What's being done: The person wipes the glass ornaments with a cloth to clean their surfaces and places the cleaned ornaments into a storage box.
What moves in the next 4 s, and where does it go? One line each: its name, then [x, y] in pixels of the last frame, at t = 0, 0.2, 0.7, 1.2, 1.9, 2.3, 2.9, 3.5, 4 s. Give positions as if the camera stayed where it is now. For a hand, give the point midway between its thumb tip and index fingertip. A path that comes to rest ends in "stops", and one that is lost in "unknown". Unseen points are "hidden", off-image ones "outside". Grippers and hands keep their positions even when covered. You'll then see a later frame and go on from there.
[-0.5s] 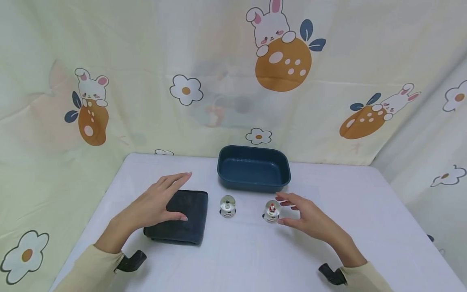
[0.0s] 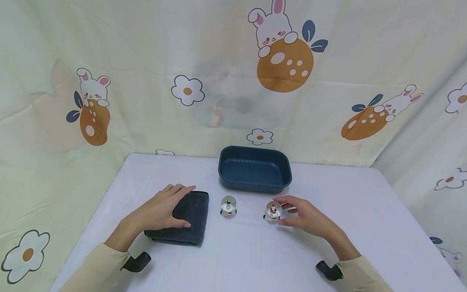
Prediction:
dark gray cloth: [180, 218] [180, 218] [183, 218] [183, 220] [183, 220] [181, 214] [180, 201] [184, 189] [193, 183]
snow globe with red Santa figure: [273, 213] [273, 213] [273, 213] [272, 212] [273, 212] [273, 212] [274, 214] [275, 207] [276, 196]
left hand: [202, 204] [204, 207] [207, 211] [206, 213] [204, 212] [199, 201] [193, 187] [196, 176] [204, 169]
right hand: [282, 210] [281, 211] [280, 211] [277, 210] [278, 210] [278, 211] [280, 211] [281, 204] [279, 196]

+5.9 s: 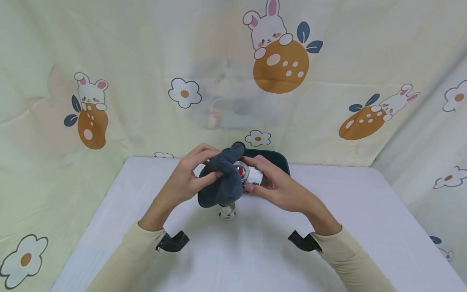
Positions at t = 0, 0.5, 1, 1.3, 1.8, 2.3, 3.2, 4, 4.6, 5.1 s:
snow globe with red Santa figure: [247, 174] [244, 170] [242, 166] [241, 167] [240, 164] stops
right hand: [250, 175] [254, 172] [255, 165] [254, 168] [253, 165] [252, 161] [252, 160] [252, 164] stops

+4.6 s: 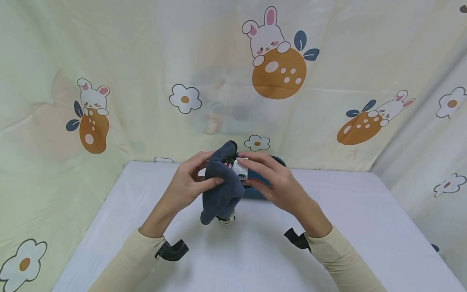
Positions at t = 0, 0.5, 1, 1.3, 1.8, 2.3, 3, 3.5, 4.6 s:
right hand: [248, 172] [249, 168] [251, 162] [252, 162] [251, 167] [252, 172] [249, 169] [248, 166] [249, 164]

